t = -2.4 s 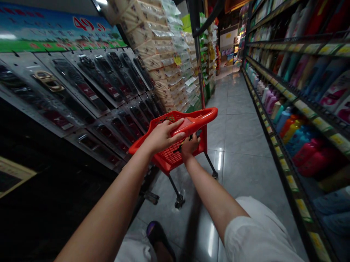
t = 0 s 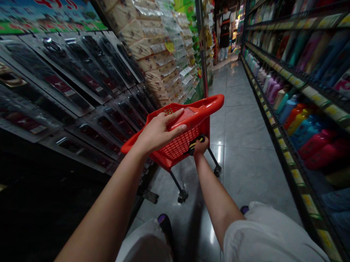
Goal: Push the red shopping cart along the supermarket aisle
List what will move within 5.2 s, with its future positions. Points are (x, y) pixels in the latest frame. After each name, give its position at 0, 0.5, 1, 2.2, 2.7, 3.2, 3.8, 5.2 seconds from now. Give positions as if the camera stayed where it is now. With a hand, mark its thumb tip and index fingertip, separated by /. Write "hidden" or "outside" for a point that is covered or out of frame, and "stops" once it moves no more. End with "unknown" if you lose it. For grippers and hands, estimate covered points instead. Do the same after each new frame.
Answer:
red shopping cart: (176, 139) (175, 137) (174, 138) (174, 137) (179, 133) (184, 132) (180, 133) (179, 136)
gray and yellow cleaning cloth: (196, 143) (192, 147) (181, 141) (180, 145) (182, 146) (182, 154) (196, 154) (178, 178)
left hand: (187, 127)/(183, 110) (188, 125)/(184, 109) (190, 124)/(185, 108) (155, 143)/(152, 140) (163, 135)/(159, 133) (174, 131)/(166, 132) (176, 135)/(168, 136) (180, 138)/(167, 149)
right hand: (198, 140)/(203, 134) (193, 145)/(199, 139) (180, 134)/(187, 126) (179, 145)/(185, 138) (180, 149)/(184, 141) (178, 155)/(182, 148) (196, 153)/(197, 148) (179, 172)/(179, 167)

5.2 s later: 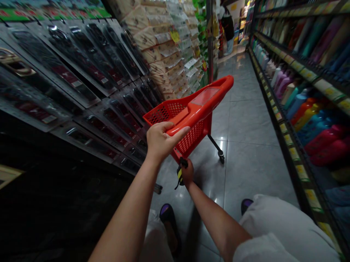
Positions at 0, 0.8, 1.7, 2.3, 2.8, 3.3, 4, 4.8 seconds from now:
gray and yellow cleaning cloth: (182, 170) (177, 163) (173, 158) (181, 149) (198, 145) (221, 132) (219, 124) (219, 133)
left hand: (188, 128)/(174, 139) (190, 126)/(175, 136) (188, 117)/(182, 131) (192, 110)/(192, 124) (201, 108)/(202, 120) (205, 105)/(206, 119) (205, 107)/(201, 122) unknown
right hand: (183, 164)/(183, 159) (177, 153)/(177, 149) (174, 148)/(177, 140) (184, 134)/(183, 129) (200, 129)/(199, 127) (223, 116)/(220, 117) (221, 113)/(222, 105) (211, 138)/(209, 132)

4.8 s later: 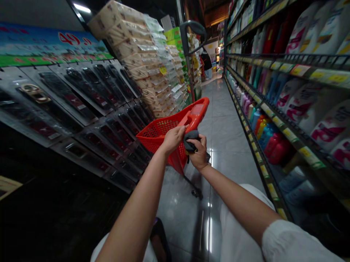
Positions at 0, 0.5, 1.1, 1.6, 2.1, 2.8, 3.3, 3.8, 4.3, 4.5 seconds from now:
red shopping cart: hidden hidden (177, 134) (174, 137) (175, 141) (172, 145) (168, 152) (174, 163) (176, 166) (172, 170)
gray and yellow cleaning cloth: (192, 142) (180, 160) (182, 168) (180, 153) (219, 144) (216, 124) (215, 124) (216, 123) (217, 119) (214, 130)
right hand: (187, 146)/(186, 141) (180, 165)/(176, 163) (184, 172)/(178, 170) (178, 153)/(173, 149) (216, 148)/(211, 140) (214, 129)/(209, 127) (218, 128)/(210, 126) (218, 127)/(210, 120) (219, 125)/(214, 119) (215, 130)/(213, 127)

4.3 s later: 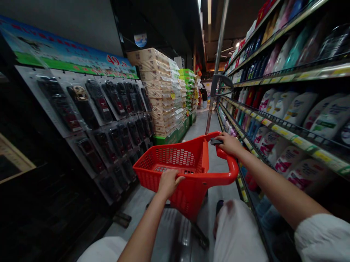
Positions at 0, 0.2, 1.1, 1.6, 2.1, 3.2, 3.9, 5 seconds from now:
red shopping cart: (182, 173) (178, 176) (181, 196) (179, 196) (177, 200) (175, 191) (174, 185) (172, 189)
gray and yellow cleaning cloth: (217, 142) (214, 149) (193, 135) (184, 145) (157, 155) (177, 152) (181, 134) (174, 133)
left hand: (184, 177)/(178, 180) (185, 181)/(180, 183) (167, 170)/(165, 157) (152, 174)/(145, 159) (149, 178)/(144, 160) (153, 166)/(143, 158) (157, 167)/(146, 158) (155, 168)/(145, 159)
right hand: (218, 146)/(214, 142) (215, 149)/(213, 147) (195, 141)/(190, 132) (188, 149)/(182, 143) (161, 156)/(155, 151) (182, 154)/(172, 150) (174, 134)/(173, 131) (168, 134)/(168, 133)

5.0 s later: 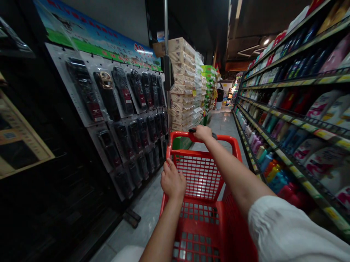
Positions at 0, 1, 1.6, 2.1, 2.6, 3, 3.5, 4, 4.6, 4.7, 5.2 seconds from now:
gray and yellow cleaning cloth: (200, 132) (216, 140) (234, 145) (236, 173) (232, 143) (230, 137) (198, 135) (181, 136) (183, 144) (184, 146) (184, 149)
right hand: (193, 133)/(192, 131) (219, 143)/(211, 144) (235, 151)/(228, 148) (236, 182)/(229, 177) (235, 146)/(229, 142) (225, 135)/(224, 133) (190, 133)/(188, 132) (175, 140)/(166, 136) (179, 149)/(171, 140) (180, 152)/(172, 142) (180, 158)/(171, 153)

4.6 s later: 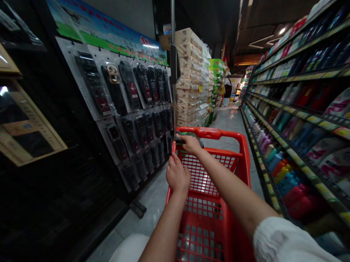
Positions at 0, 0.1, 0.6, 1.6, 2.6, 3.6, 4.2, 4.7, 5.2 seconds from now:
gray and yellow cleaning cloth: (188, 140) (189, 141) (189, 145) (192, 147) hidden (200, 131) (194, 131) (206, 134) (243, 131)
right hand: (184, 144)/(176, 136) (185, 147)/(177, 137) (185, 153)/(176, 148) (187, 153)/(181, 151) unknown

